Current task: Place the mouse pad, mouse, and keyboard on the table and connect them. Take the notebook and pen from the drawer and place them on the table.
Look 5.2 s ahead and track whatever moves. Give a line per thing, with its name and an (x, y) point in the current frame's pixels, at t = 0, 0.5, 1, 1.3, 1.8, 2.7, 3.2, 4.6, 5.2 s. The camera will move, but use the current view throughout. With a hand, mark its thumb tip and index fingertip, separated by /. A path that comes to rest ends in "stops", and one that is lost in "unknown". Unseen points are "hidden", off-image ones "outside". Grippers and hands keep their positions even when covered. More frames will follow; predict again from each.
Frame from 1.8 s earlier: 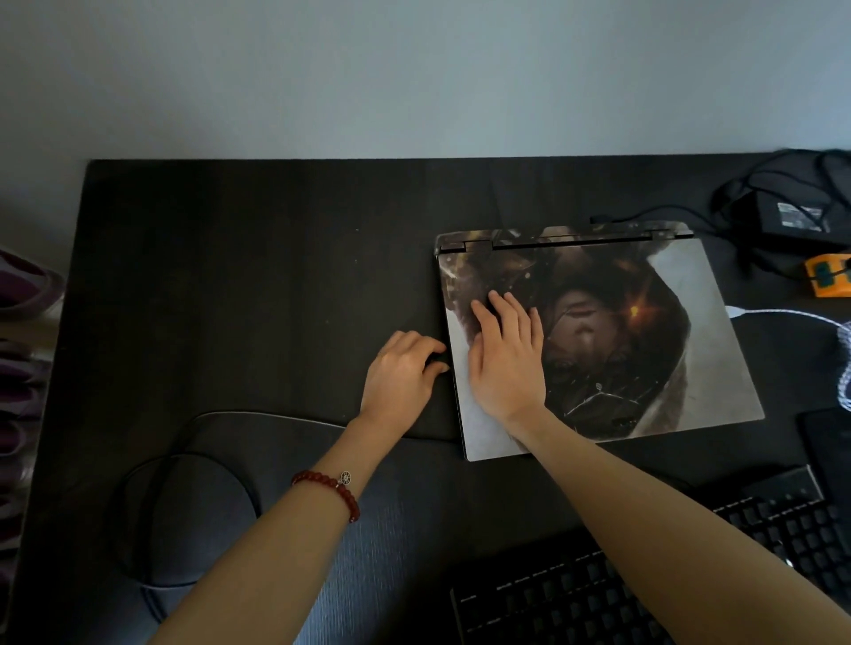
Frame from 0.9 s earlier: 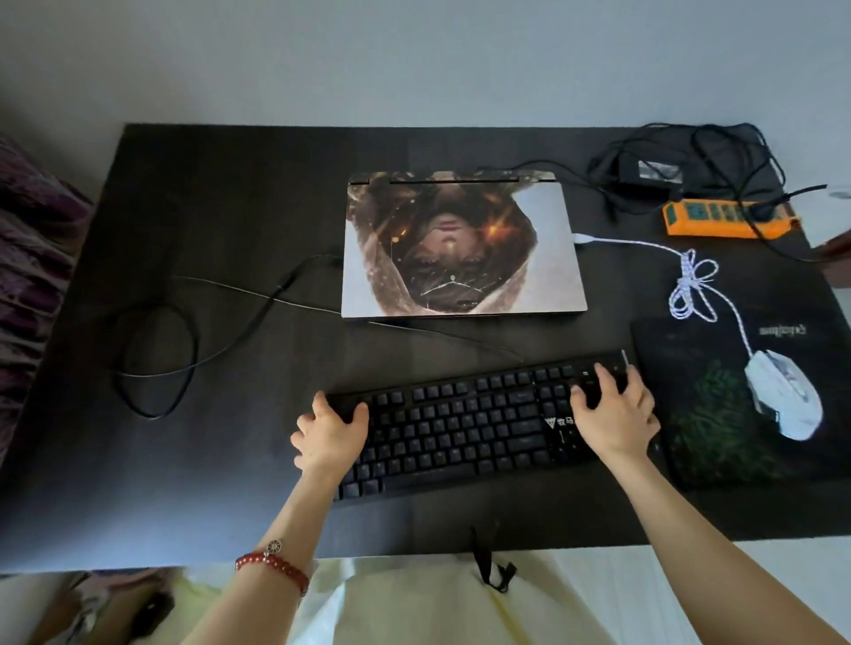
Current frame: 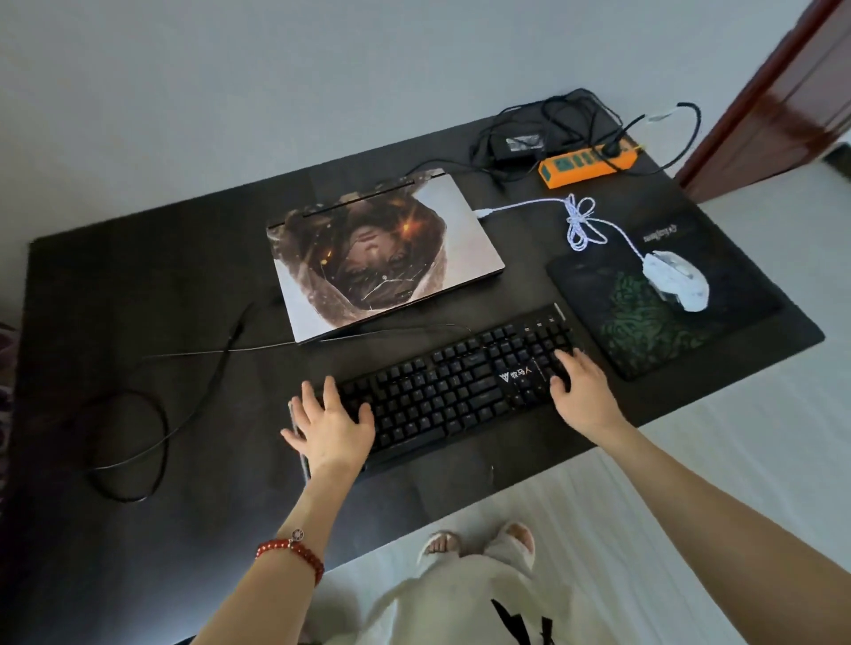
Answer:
black keyboard: (441, 391) (546, 398) hidden hidden hidden hidden hidden hidden hidden
left hand: (365, 407)/(328, 379) (844, 435)/(820, 404) outside outside unknown
right hand: (553, 376)/(557, 351) outside outside unknown

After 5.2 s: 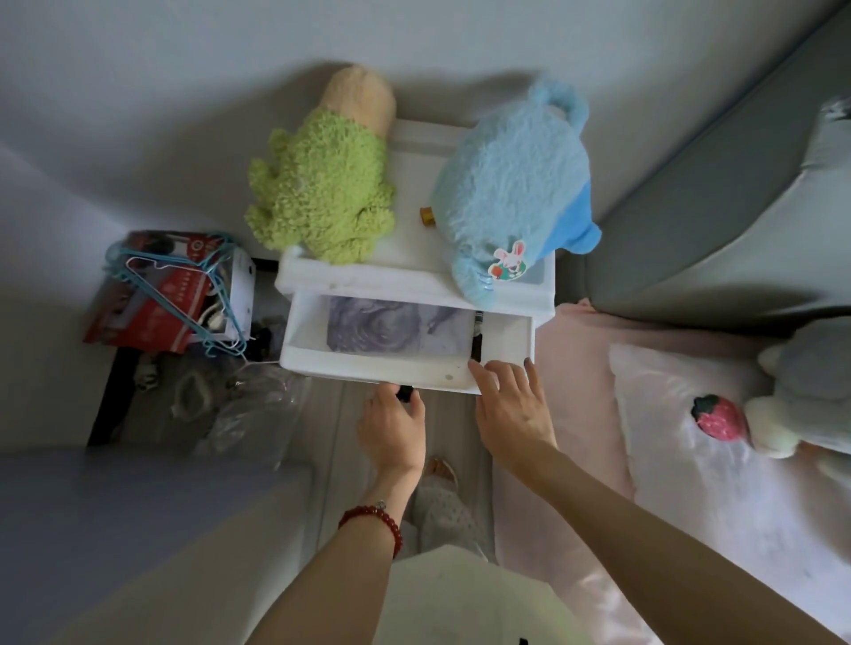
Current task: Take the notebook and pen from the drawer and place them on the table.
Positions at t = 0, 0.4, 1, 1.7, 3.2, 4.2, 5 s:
white drawer with black knob: (406, 348) (404, 384) (403, 382) (403, 382) (412, 350) (408, 596) hidden
purple illustrated notebook: (399, 327) (399, 327) (404, 346) (420, 408) (39, 492) hidden hidden
black pen: (477, 338) (477, 338) (478, 352) (498, 380) (226, 343) outside hidden
left hand: (416, 396)/(405, 397) (375, 436)/(369, 419) (413, 374)/(398, 302) (384, 420)/(394, 406) (202, 428)/(190, 373) outside unknown
right hand: (494, 415)/(480, 372) (475, 479)/(465, 451) (474, 382)/(488, 351) (504, 393)/(497, 378) (423, 394)/(392, 376) outside unknown

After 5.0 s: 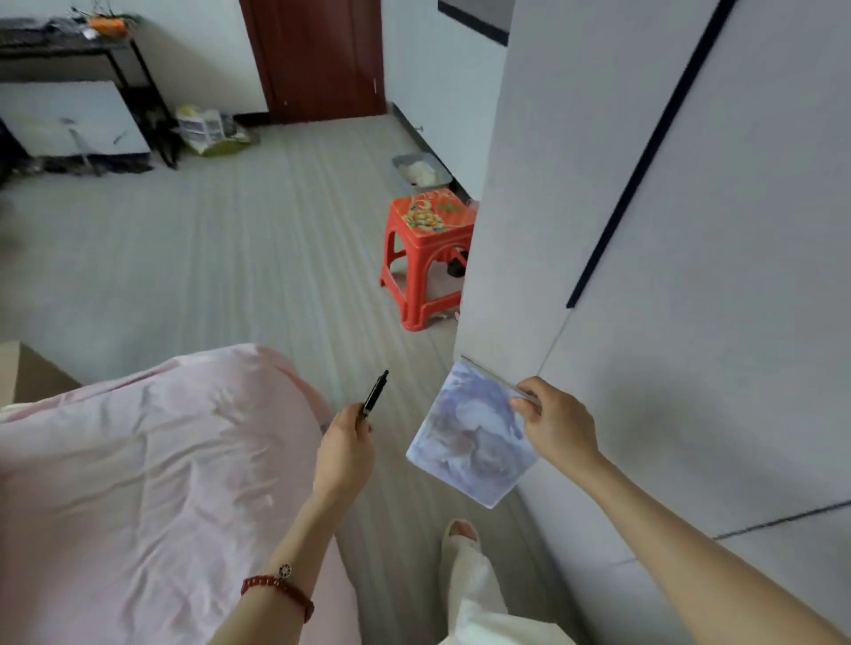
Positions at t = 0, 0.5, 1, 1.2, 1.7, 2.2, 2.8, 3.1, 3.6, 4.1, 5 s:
purple illustrated notebook: (476, 432) (353, 209) (230, 107) (215, 89) (118, 49) (20, 35) outside outside outside outside outside
black pen: (370, 402) (268, 212) (184, 111) (160, 93) (54, 50) outside outside outside outside outside outside
left hand: (355, 423)/(368, 425) (270, 220)/(274, 227) (186, 117)/(186, 121) (161, 92)/(163, 93) (55, 51)/(58, 58) outside outside outside outside outside outside
right hand: (519, 396)/(520, 398) (368, 179)/(369, 183) (240, 84)/(243, 87) (220, 63)/(224, 66) (115, 31)/(118, 35) (23, 19)/(25, 22) outside outside outside outside outside

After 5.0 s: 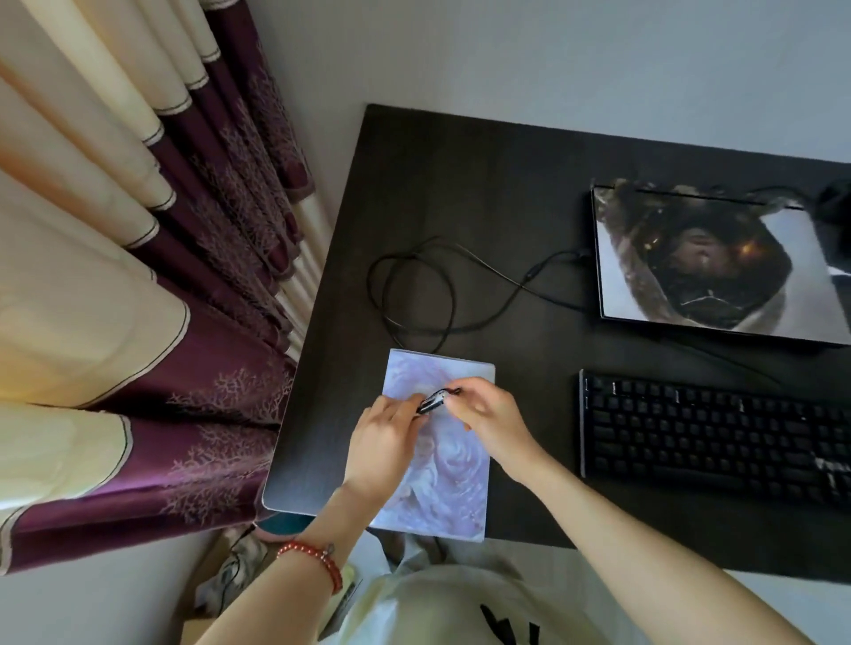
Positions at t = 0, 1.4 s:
purple illustrated notebook: (435, 448) (414, 404)
black pen: (428, 404) (474, 410)
left hand: (415, 423)/(419, 406) (414, 489)/(441, 401)
right hand: (445, 398)/(441, 389) (476, 391)/(479, 359)

